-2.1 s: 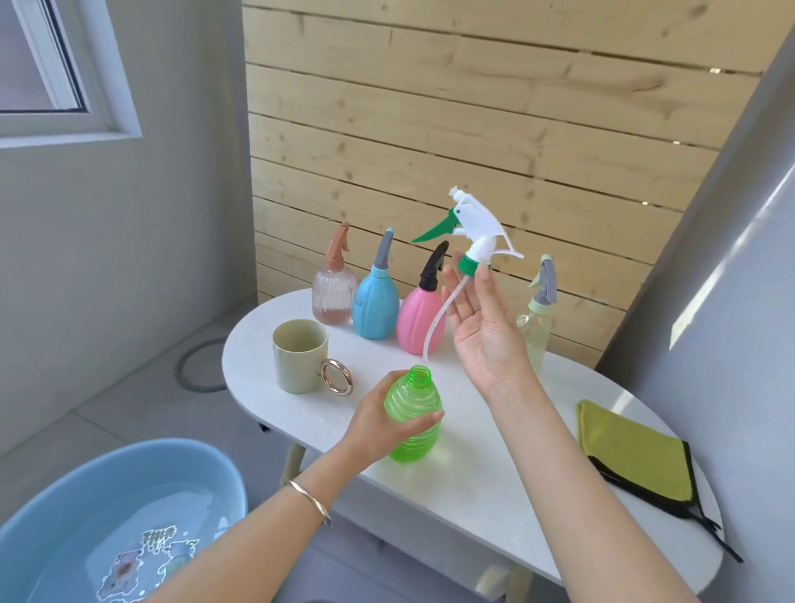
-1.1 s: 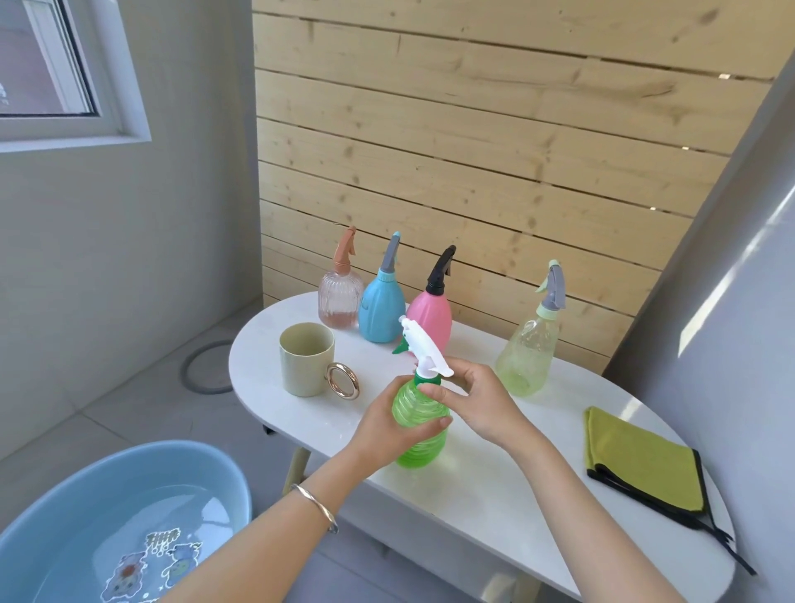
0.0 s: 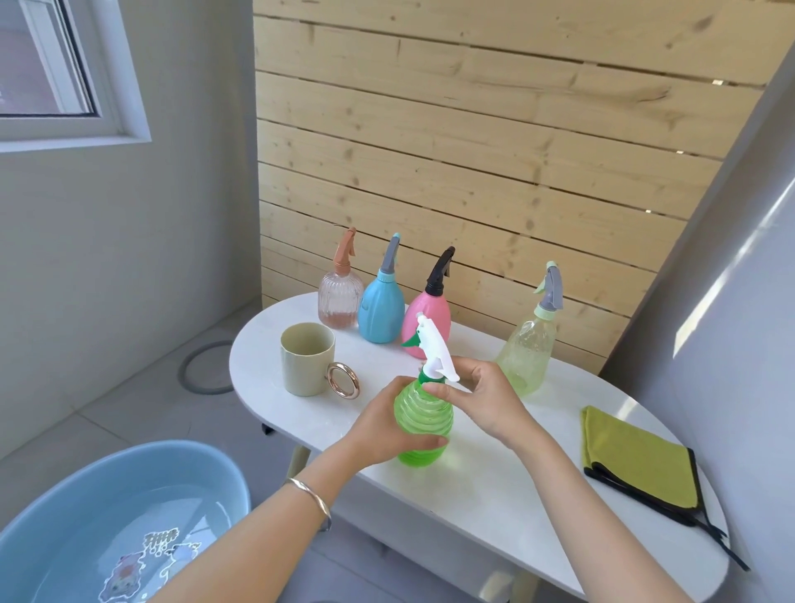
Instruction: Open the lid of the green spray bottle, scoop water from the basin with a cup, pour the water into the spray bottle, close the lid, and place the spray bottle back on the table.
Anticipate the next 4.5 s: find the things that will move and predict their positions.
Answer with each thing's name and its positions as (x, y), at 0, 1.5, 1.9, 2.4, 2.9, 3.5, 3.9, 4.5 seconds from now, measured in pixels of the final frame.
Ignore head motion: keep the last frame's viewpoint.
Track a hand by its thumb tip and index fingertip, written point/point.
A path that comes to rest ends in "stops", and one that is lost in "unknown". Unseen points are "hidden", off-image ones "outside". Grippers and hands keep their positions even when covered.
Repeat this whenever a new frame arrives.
green ribbed spray bottle: (422, 421) (479, 427) (477, 427) (479, 427) (480, 429) (479, 428) (478, 426) (474, 411)
white and green spray head: (434, 351) (492, 365) (494, 367) (493, 368) (494, 370) (494, 369) (493, 369) (485, 347)
left hand: (442, 439)/(424, 387) (486, 435)/(483, 386) (494, 435)/(478, 387) (501, 436)/(479, 386) (498, 438)/(482, 388) (483, 437)/(480, 390) (484, 437)/(480, 386) (438, 388)/(447, 382)
right hand: (424, 386)/(421, 367) (467, 377)/(489, 368) (469, 384)/(493, 379) (470, 384)/(494, 380) (467, 391)/(479, 368) (477, 388)/(469, 374) (472, 381)/(476, 372) (450, 424)/(483, 372)

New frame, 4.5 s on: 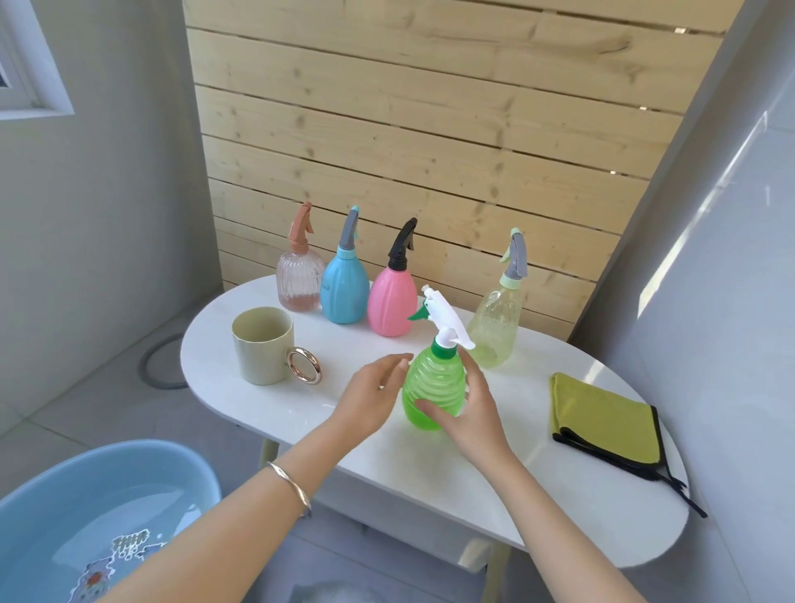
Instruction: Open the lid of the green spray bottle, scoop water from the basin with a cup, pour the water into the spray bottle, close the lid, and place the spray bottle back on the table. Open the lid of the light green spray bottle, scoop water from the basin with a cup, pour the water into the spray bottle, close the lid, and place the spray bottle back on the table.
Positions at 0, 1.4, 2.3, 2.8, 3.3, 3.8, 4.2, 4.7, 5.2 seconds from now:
green ribbed spray bottle: (435, 388) (437, 311) (443, 311) (437, 309) stops
white and green spray head: (445, 321) (448, 258) stops
light green translucent spray bottle: (494, 327) (494, 327) (494, 327) (480, 334) (433, 365) (400, 368) (402, 367) (355, 395) (328, 401)
gray and pale green spray head: (515, 256) (515, 256) (515, 256) (512, 254) (494, 247) (488, 237) (489, 230) (560, 184) (399, 353)
left hand: (403, 366)/(413, 359) (403, 323)/(401, 281) (429, 325)/(432, 289) (500, 341)/(451, 285) (452, 321)/(464, 333) (417, 300)/(434, 320) (420, 310)/(425, 322) (387, 374)/(363, 354) (356, 385)/(332, 367)
right hand: (416, 402)/(448, 347) (436, 304)/(462, 291) (466, 319)/(471, 284) (490, 274)/(498, 278) (478, 259)/(442, 277) (448, 252)/(415, 263) (449, 251)/(421, 263) (496, 204)/(486, 197) (412, 359)/(418, 340)

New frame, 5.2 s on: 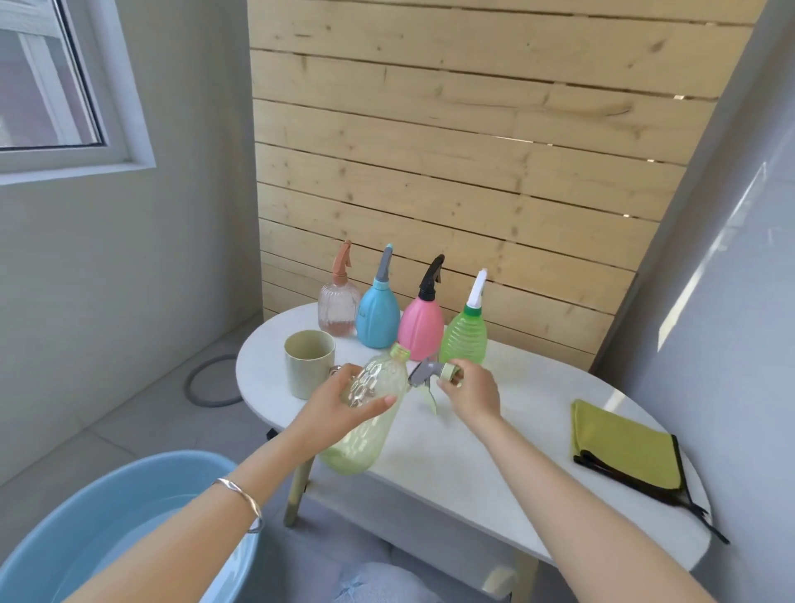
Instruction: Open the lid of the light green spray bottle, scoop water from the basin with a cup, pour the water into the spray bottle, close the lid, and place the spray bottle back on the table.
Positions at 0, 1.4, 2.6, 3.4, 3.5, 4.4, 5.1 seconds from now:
cream cup with ring handle: (309, 363) (157, 379) outside (152, 551) (166, 526) (154, 515) (144, 517)
light green translucent spray bottle: (368, 413) (43, 527) outside (41, 589) (72, 584) (111, 583) (108, 586)
gray and pale green spray head: (430, 373) (359, 396) hidden hidden hidden hidden hidden
left hand: (395, 396)/(371, 382) (67, 490)/(57, 491) (7, 578)/(13, 581) (55, 562)/(39, 566) (91, 562)/(67, 560) (125, 583)/(108, 557) (122, 582)/(106, 558)
right hand: (440, 381)/(446, 363) (188, 373)/(197, 399) outside (172, 537)/(189, 553) (187, 509)/(202, 530) (158, 498)/(190, 510) (150, 506)/(168, 518)

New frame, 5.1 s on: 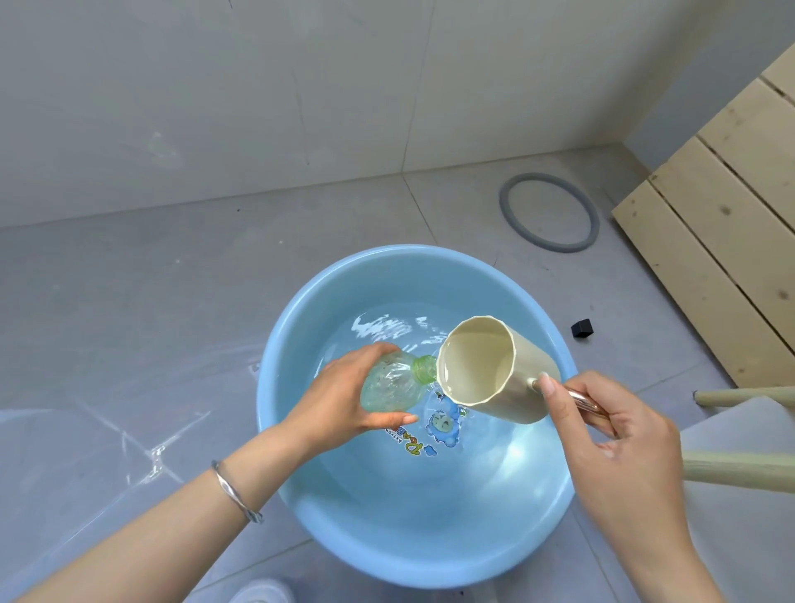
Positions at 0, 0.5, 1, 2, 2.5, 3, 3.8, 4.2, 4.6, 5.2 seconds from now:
cream cup with ring handle: (494, 369) (503, 362) (509, 356) (514, 341) (507, 332) (495, 324) (480, 367) (400, 359) (350, 426) (437, 387)
light green translucent spray bottle: (391, 385) (390, 385) (390, 390) (392, 388) (392, 388) (392, 387) (345, 388) (324, 373) (293, 330) (321, 340)
left hand: (421, 417)/(403, 354) (417, 414)/(399, 353) (415, 416)/(398, 359) (420, 416)/(401, 357) (421, 419)/(403, 358) (423, 415)/(405, 354) (380, 398)/(359, 350) (368, 375)/(341, 336) (324, 322)/(306, 290) (358, 338)/(336, 299)
right hand: (544, 385)/(554, 425) (551, 377)/(560, 415) (548, 375)/(558, 411) (534, 368)/(549, 392) (515, 370)/(531, 395) (498, 378)/(526, 410) (470, 403)/(478, 407) (395, 402)/(410, 414) (367, 461)/(384, 480) (495, 399)/(490, 452)

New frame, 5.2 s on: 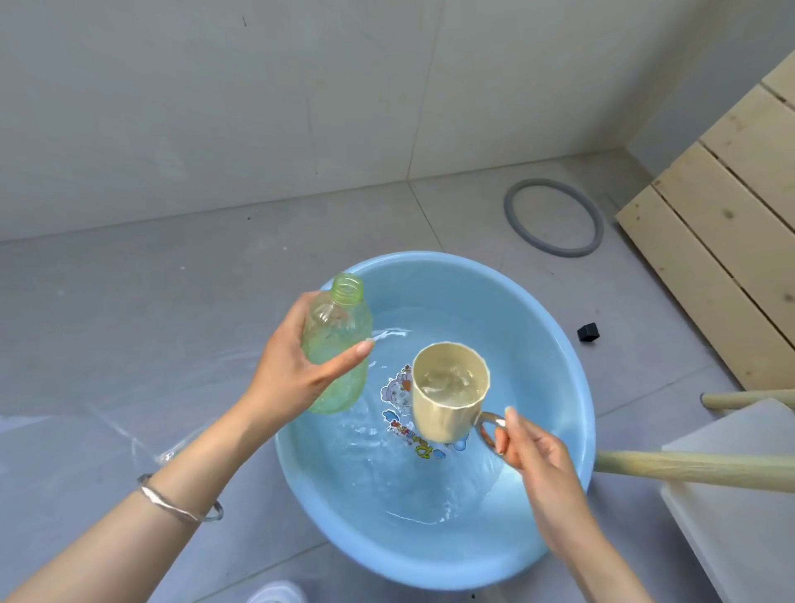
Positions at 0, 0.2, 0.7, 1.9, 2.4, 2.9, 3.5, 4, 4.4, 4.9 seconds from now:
cream cup with ring handle: (448, 392) (486, 365) (488, 356) (505, 334) (513, 327) (515, 322) (507, 310) (492, 310) (489, 363) (450, 351)
light green translucent spray bottle: (337, 347) (367, 366) (394, 392) (395, 392) (394, 391) (398, 393) (397, 395) (397, 395) (367, 391) (345, 377)
left hand: (373, 344)/(350, 307) (409, 375)/(382, 327) (427, 417)/(409, 358) (423, 418)/(407, 358) (429, 416)/(408, 357) (433, 420)/(416, 360) (434, 418)/(417, 361) (431, 417)/(414, 362) (403, 400)/(386, 352) (377, 382)/(363, 338)
right hand: (507, 403)/(501, 456) (553, 389)/(542, 439) (554, 391)/(553, 432) (549, 375)/(550, 402) (549, 369)/(562, 399) (542, 370)/(563, 405) (528, 372)/(557, 409) (513, 379)/(538, 399) (498, 385)/(499, 400) (444, 400)/(453, 402)

